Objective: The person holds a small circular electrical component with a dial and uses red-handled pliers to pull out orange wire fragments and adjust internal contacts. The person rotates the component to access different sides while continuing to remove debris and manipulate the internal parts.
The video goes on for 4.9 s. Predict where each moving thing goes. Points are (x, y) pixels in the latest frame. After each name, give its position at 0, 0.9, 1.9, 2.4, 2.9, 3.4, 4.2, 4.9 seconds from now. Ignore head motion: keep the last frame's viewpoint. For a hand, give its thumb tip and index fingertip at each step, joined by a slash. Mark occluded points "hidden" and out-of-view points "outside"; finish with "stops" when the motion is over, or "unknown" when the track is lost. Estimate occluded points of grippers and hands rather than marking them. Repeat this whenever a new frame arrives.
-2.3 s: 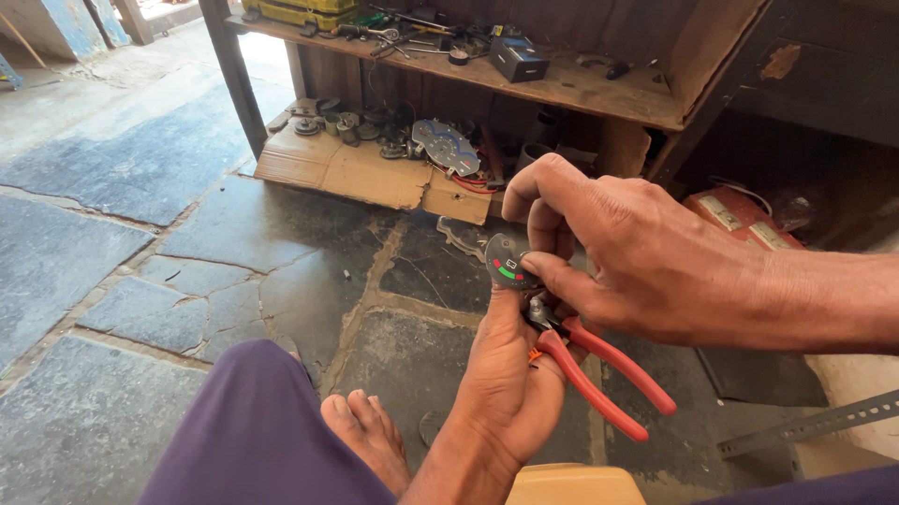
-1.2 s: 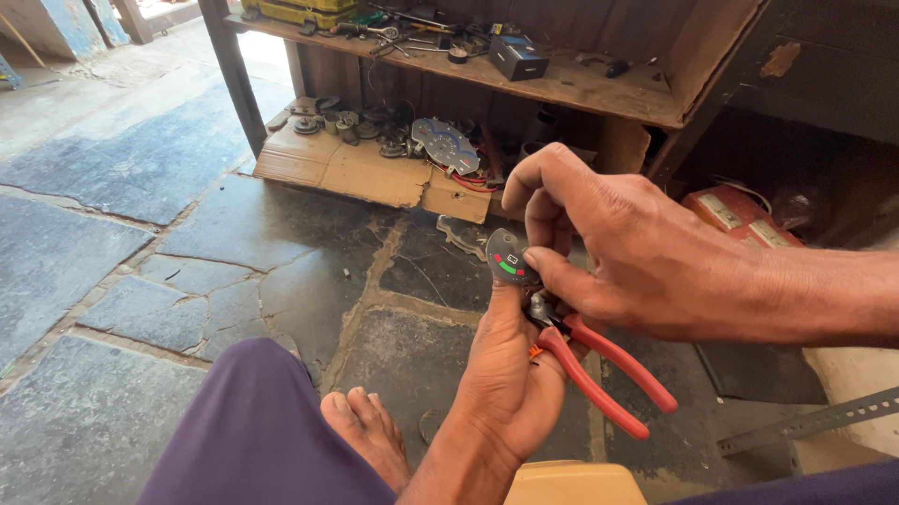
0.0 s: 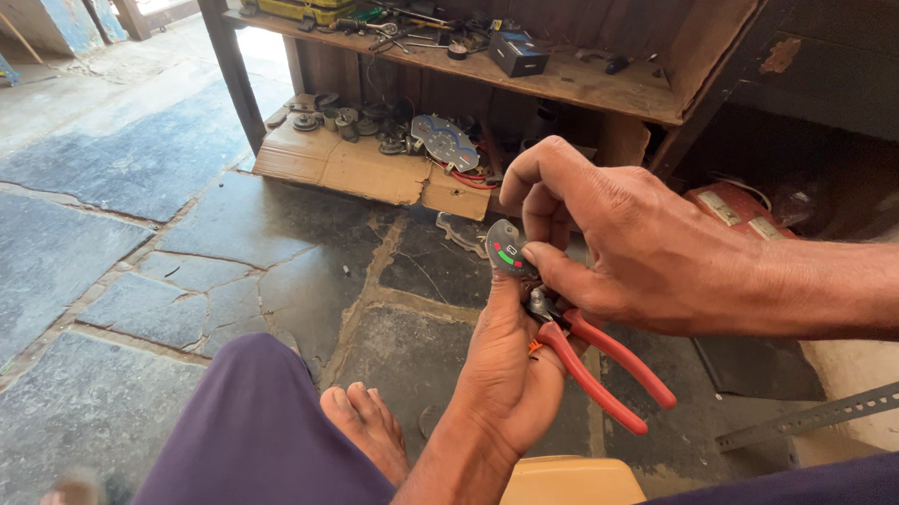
right hand: (538, 250)/(524, 199) (536, 260)/(513, 207) (539, 260)/(515, 209) (543, 249)/(524, 192) (544, 250)/(528, 198) (548, 259)/(516, 212) (541, 263)/(507, 205) (534, 265)/(496, 203)

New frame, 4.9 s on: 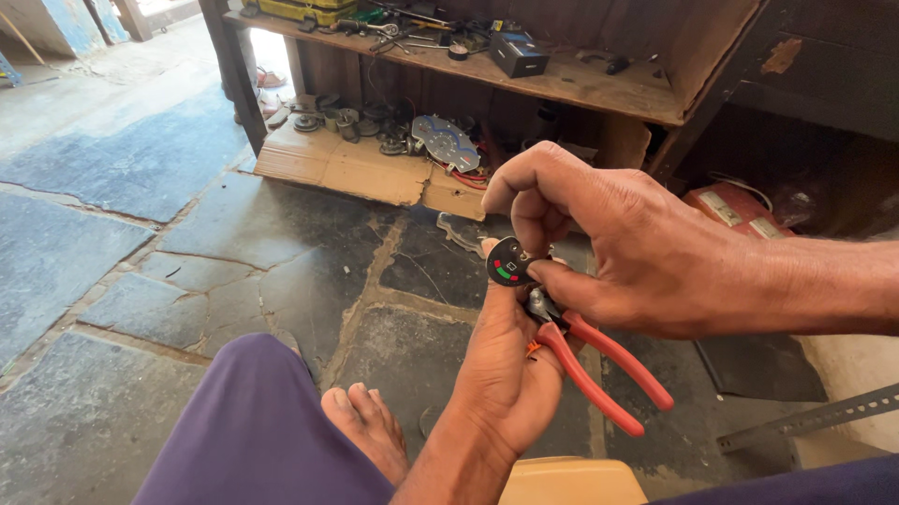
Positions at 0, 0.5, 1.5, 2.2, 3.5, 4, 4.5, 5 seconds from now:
red-handled pliers: (569, 341) (578, 354) (565, 343) (531, 308) (579, 211) (583, 216) (615, 173) (610, 182)
round black dial face: (510, 262) (506, 329) (509, 349) (477, 333) (496, 345) (508, 349) (491, 337) (492, 326)
small round component with orange coil: hidden (489, 244) (496, 250) (465, 235) (501, 251) (530, 239) (564, 184) (560, 193)
left hand: (496, 252)/(549, 254) (453, 244)/(543, 249) (451, 247)/(532, 248) (415, 237)/(490, 232) (456, 238)/(528, 251) (478, 235)/(541, 264) (454, 251)/(509, 251) (488, 281)/(511, 272)
right hand: (535, 268)/(498, 205) (529, 335)/(503, 307) (531, 340)/(520, 328) (521, 340)/(516, 250) (547, 274)/(532, 226) (541, 264)/(524, 227) (565, 208)/(558, 175) (561, 213)/(555, 185)

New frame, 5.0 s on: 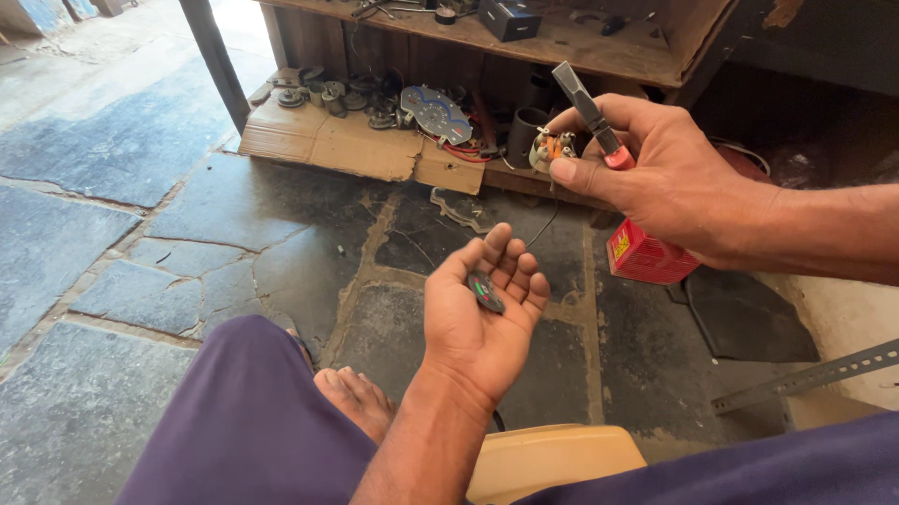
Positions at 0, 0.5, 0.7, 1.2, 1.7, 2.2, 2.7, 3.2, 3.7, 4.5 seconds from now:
red-handled pliers: (604, 136) (585, 170) (578, 187) (568, 196) (595, 258) (567, 241) (563, 169) (540, 262) (532, 266) (533, 259)
round black dial face: (485, 293) (469, 291) (478, 277) (486, 270) hidden hidden hidden hidden hidden hidden
small round component with orange coil: (552, 150) (526, 193) (518, 205) (489, 231) (465, 238) (430, 238) (426, 241) (434, 245) stops
left hand: (479, 247)/(503, 237) (458, 212)/(493, 217) (465, 203)/(515, 214) (450, 191)/(510, 230) (437, 206)/(475, 233) (409, 207)/(439, 229) (405, 210)/(439, 228) (411, 214)/(442, 235) (416, 210)/(447, 233) (414, 204)/(445, 231)
right hand: (553, 171)/(546, 142) (541, 220)/(528, 182) (533, 238)/(508, 191) (536, 242)/(525, 197) (575, 267)/(588, 279) (569, 279)/(569, 275) (596, 213)/(574, 213) (547, 240)/(564, 309) (547, 243)/(563, 303) (541, 246)/(555, 293)

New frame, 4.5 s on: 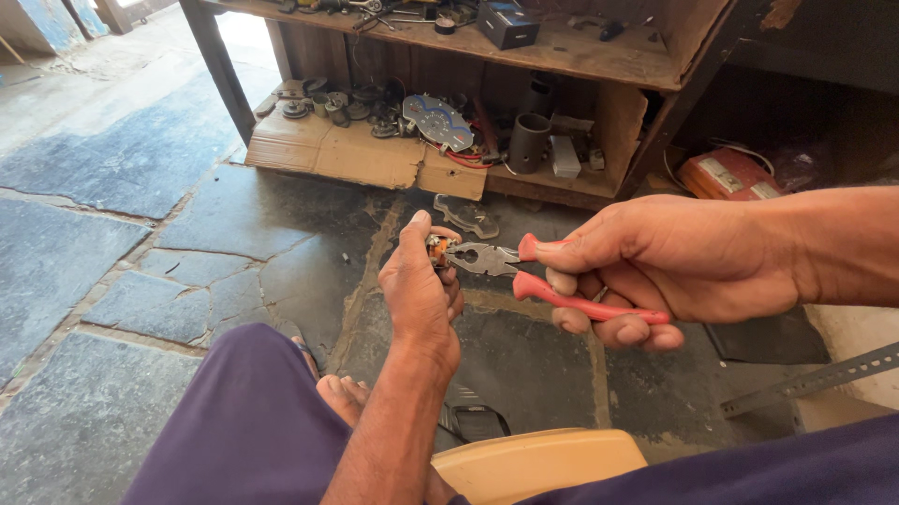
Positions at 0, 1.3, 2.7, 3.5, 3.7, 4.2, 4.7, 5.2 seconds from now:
red-handled pliers: (534, 269) (547, 262) (545, 266) (537, 270) (538, 268) (542, 264) (539, 251) (534, 237)
left hand: (416, 216)/(448, 242) (410, 212)/(448, 261) (407, 218)/(449, 241) (419, 214)/(459, 241) (419, 215)/(461, 240) (419, 212)/(461, 239) (420, 215)/(461, 240) (412, 214)/(449, 238)
right hand: (541, 256)/(556, 302) (532, 271)/(600, 294) (544, 254)/(575, 324) (536, 253)/(555, 314) (538, 246)/(567, 304) (533, 256)/(592, 303) (559, 285)/(600, 274) (554, 262)/(542, 220)

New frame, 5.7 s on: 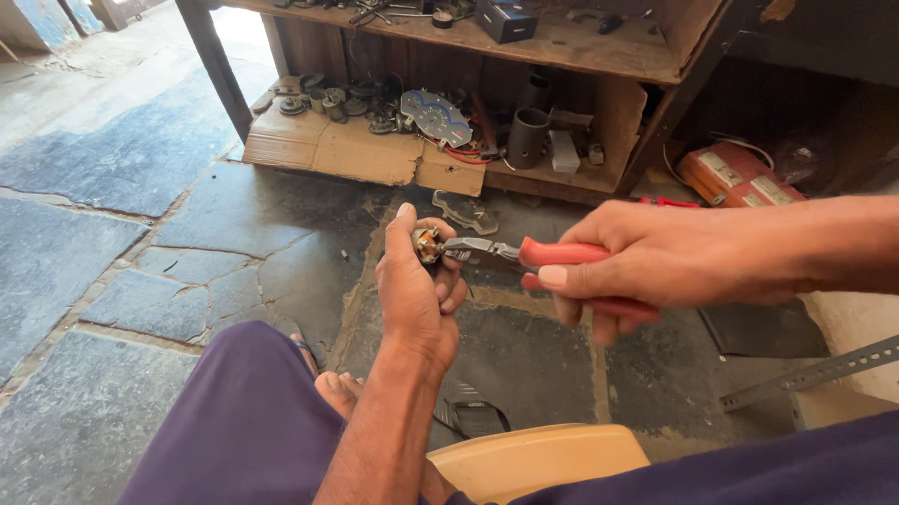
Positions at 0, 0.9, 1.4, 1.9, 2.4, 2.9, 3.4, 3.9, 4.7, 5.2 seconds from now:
red-handled pliers: (537, 262) (533, 264) (536, 263) (535, 250) (531, 225) (534, 242) (539, 268) stops
right hand: (535, 278)/(568, 317) (539, 242)/(582, 305) (541, 250)/(585, 301) (556, 287)/(594, 266) (557, 251)/(557, 211) (559, 273)/(588, 282) (540, 246)/(577, 313) (542, 243)/(565, 314) (539, 245)/(547, 311) (528, 244)/(558, 306)

